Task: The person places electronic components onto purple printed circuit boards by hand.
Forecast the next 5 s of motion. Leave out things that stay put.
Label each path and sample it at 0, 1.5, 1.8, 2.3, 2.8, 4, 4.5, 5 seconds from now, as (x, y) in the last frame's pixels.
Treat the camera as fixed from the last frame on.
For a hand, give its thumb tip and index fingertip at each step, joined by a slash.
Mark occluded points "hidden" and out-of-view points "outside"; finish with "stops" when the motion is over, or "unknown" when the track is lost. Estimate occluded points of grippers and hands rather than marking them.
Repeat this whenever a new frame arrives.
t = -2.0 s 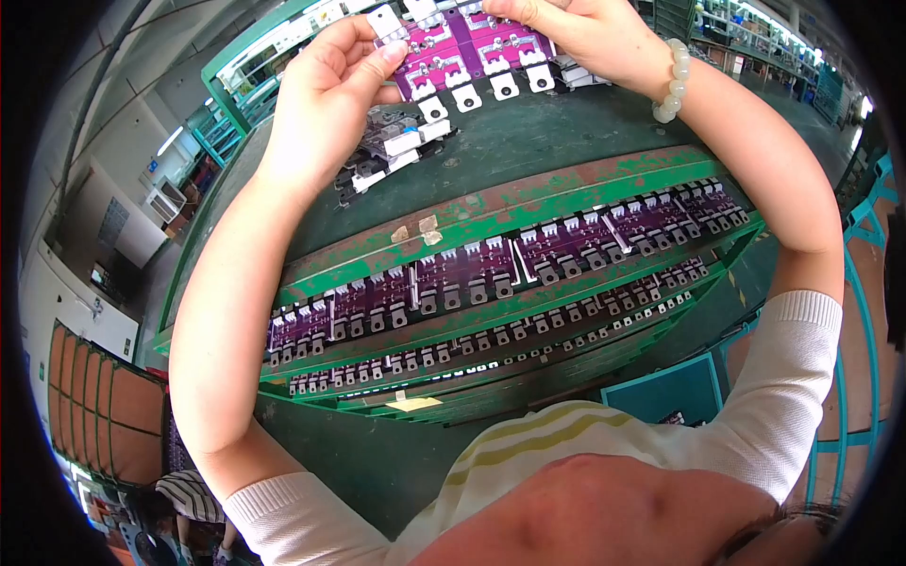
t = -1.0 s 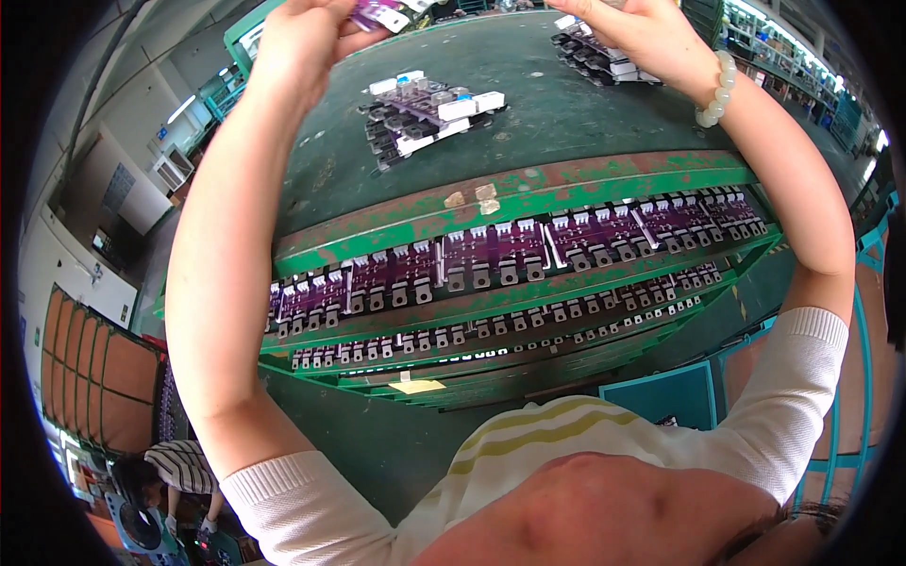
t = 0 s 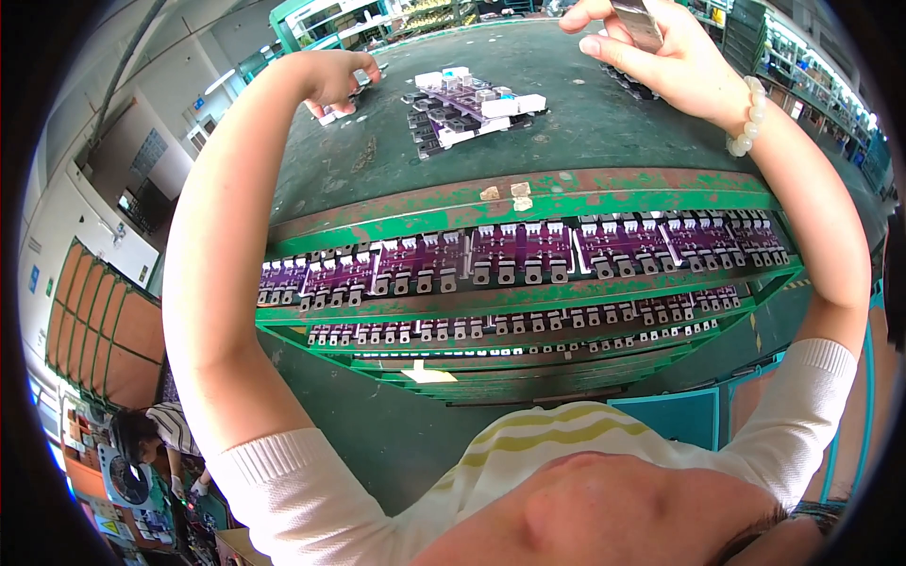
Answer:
purple circuit board with metal tabs: (476, 95) (500, 83) (510, 64) (505, 59) (501, 66) stops
flat metal blade: (636, 23) (592, 29) outside (582, 6) (579, 15) (601, 16) (595, 17) (589, 20)
left hand: (345, 111)/(376, 79) (481, 140)/(497, 13) (496, 102)/outside (477, 69)/(490, 16) (462, 64)/(474, 19) (453, 57)/(470, 20) (447, 60)/(465, 20) (451, 68)/(466, 17)
right hand: (593, 54)/(575, 33) (561, 59)/(548, 37) (514, 27)/(529, 52) (526, 23)/outside (530, 36)/(509, 0) (541, 39)/outside (540, 38)/outside (535, 37)/outside

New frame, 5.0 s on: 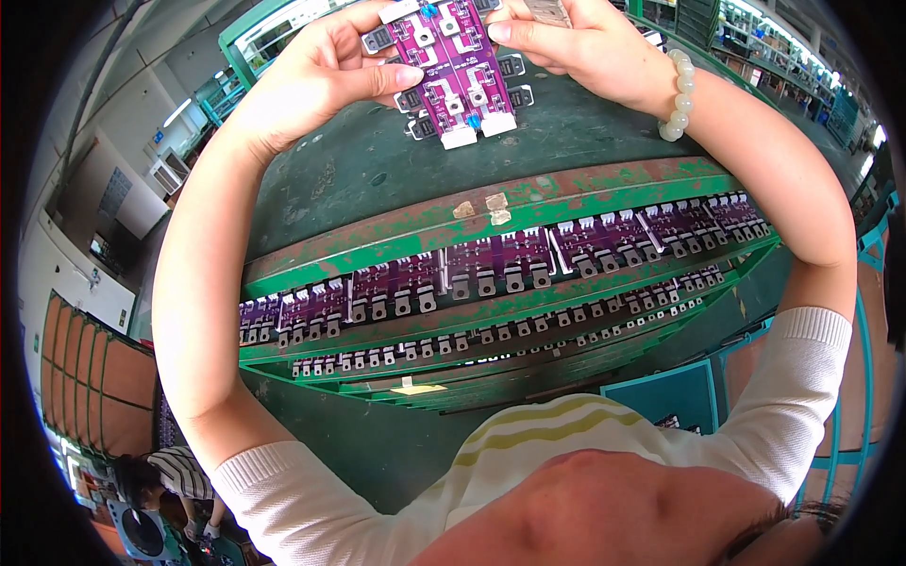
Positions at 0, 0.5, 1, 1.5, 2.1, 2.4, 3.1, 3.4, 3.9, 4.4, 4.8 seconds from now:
purple circuit board with metal tabs: (453, 68) (456, 66) (450, 68) (460, 66) (461, 66) (462, 64) (457, 58) (457, 56) (448, 36) (428, 6) (449, 1)
flat metal blade: (546, 11) (551, 16) (547, 16) (550, 19) (545, 16) (552, 15) (552, 11) (551, 8) (564, 7) (512, 82) hidden
left hand: (404, 77)/(416, 21) (391, 117)/(426, 47) (391, 123)/(428, 48) (424, 78)/(447, 24) (426, 78)/(448, 22) (422, 74)/(439, 23) (417, 73)/(431, 21) (420, 67)/(437, 13) (415, 39)/outside outside (365, 26)/(367, 26)
right hand: (491, 35)/outside (495, 38)/outside (493, 41)/outside (494, 38)/outside (490, 39)/outside (497, 34)/outside (496, 33)/outside (490, 24)/outside outside (485, 21)/outside outside

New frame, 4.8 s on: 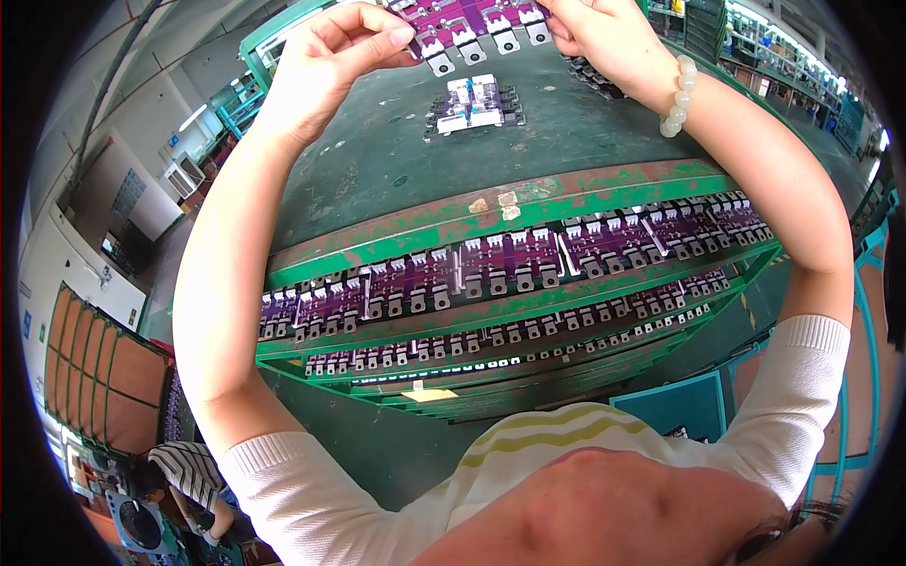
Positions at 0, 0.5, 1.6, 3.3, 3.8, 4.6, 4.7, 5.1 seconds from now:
purple circuit board with metal tabs: (467, 17) (469, 22) (466, 25) (472, 39) (461, 29) (461, 31) stops
left hand: (390, 38)/(392, 38) (390, 38)/(393, 40) (387, 41)/(393, 42) (406, 42)/(403, 46) (412, 57)/(396, 50) stops
right hand: outside outside/(537, 4) (520, 3)/(535, 11) (526, 10)/(533, 21) (517, 17)/(516, 25) (518, 16)/(506, 16) stops

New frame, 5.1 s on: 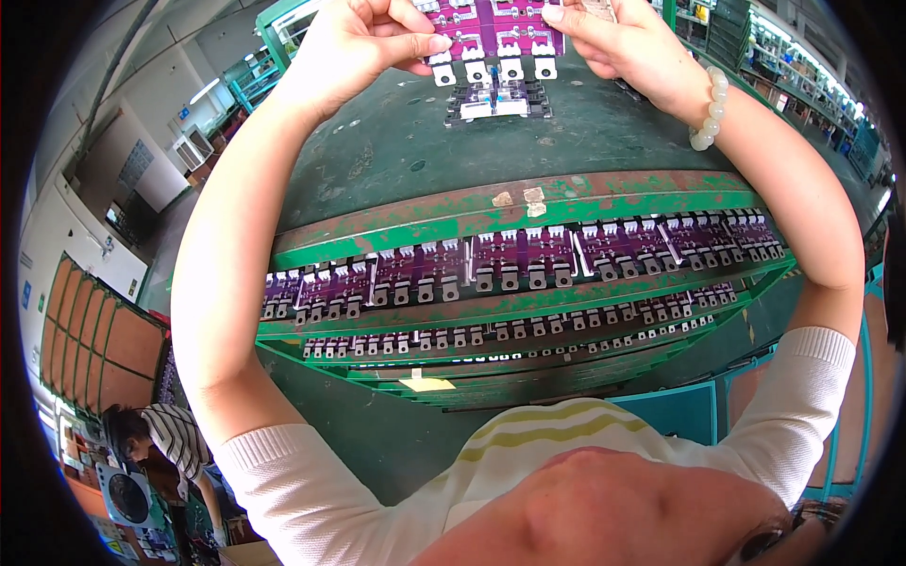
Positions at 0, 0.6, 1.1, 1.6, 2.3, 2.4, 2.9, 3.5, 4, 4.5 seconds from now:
purple circuit board with metal tabs: (487, 23) (390, 49) (398, 58) (396, 76) (397, 82) (398, 81) (396, 78) (306, 111) (310, 119) (287, 121)
purple circuit board with metal tabs: (495, 100) (495, 100) (495, 100) (495, 100) (495, 100) (495, 100) (495, 100) (495, 100) (496, 100) (497, 45)
flat metal blade: (599, 8) (586, 15) hidden hidden hidden hidden (466, 67) (500, 52) (500, 75) hidden
left hand: (436, 41)/(417, 35) (347, 31)/(341, 7) (410, 49)/(407, 16) (406, 56)/(409, 18) (412, 52)/(413, 18) (411, 53)/(413, 18) (411, 55)/(411, 20) (320, 87)/(297, 78) (331, 132)/(341, 100) (350, 59)/(342, 31)
right hand: (549, 12)/(538, 11) (536, 37)/(519, 23) (457, 45)/(490, 41) (476, 67)/(509, 64) (478, 66)/(514, 68) (477, 66)/(513, 69) (477, 66)/(516, 75) (483, 73)/(536, 76) (494, 114)/(517, 88) (498, 19)/(541, 32)

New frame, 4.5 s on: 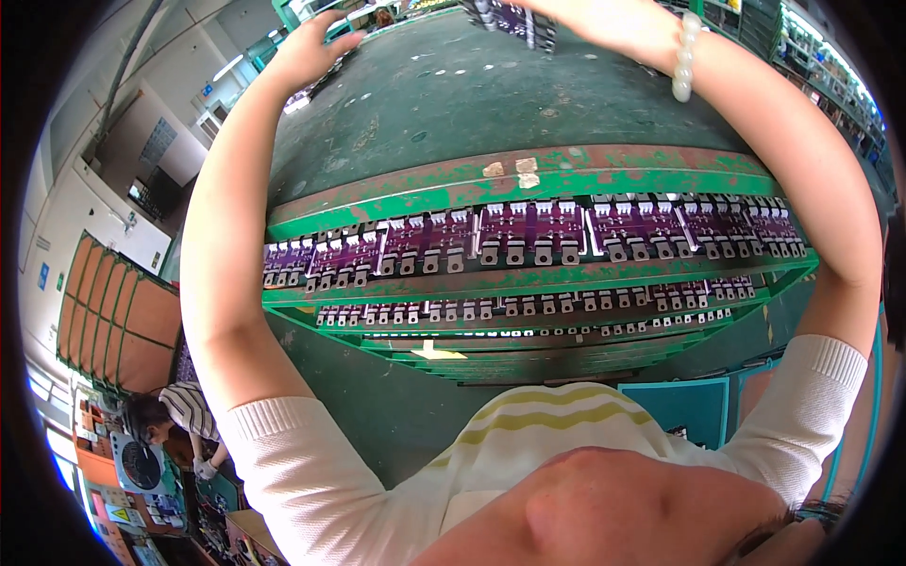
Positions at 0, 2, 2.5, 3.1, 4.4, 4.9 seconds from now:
purple circuit board with metal tabs: (510, 17) (536, 50) (523, 56) (532, 54) (532, 56) (527, 65)
left hand: (369, 32)/(361, 6) outside outside/(491, 13) (431, 17)/(462, 14) (415, 13)/(440, 19) (425, 14)/(449, 22)
right hand: outside/(558, 5) (577, 17)/(585, 25) (583, 22)/(613, 26) (593, 27)/(601, 29) (584, 31)/(573, 5) (583, 39)/(555, 2)

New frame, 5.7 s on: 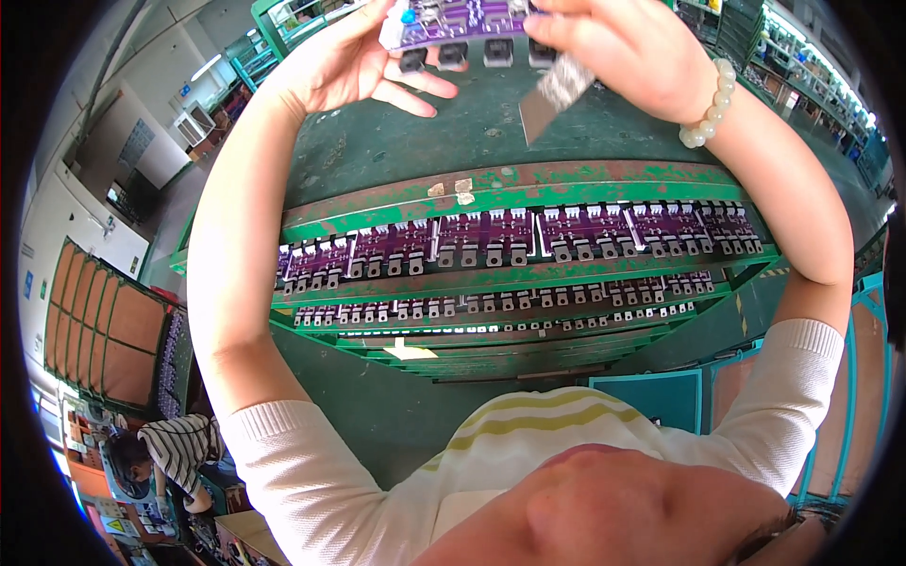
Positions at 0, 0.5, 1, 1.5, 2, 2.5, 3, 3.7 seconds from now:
purple circuit board with metal tabs: (467, 20) (466, 22) (442, 44) (462, 44) (448, 50) (275, 68) (259, 142) (260, 124)
flat metal blade: (553, 98) (602, 1) (578, 16) (592, 21) (578, 24) (551, 56) (540, 79) (559, 52)
left hand: outside/(438, 33) (359, 30)/(393, 5) (329, 43)/(366, 9) (345, 55)/(392, 22) (373, 41)/(390, 31) (252, 80)/(243, 76) (257, 163)/(255, 145) (252, 143)/(258, 127)
right hand: (538, 50)/(527, 29) (560, 19)/outside (538, 45)/(534, 48) (544, 51)/(531, 55) (534, 58)/(519, 56) (523, 86)/(494, 70) (519, 110)/(491, 92) (523, 71)/(495, 52)

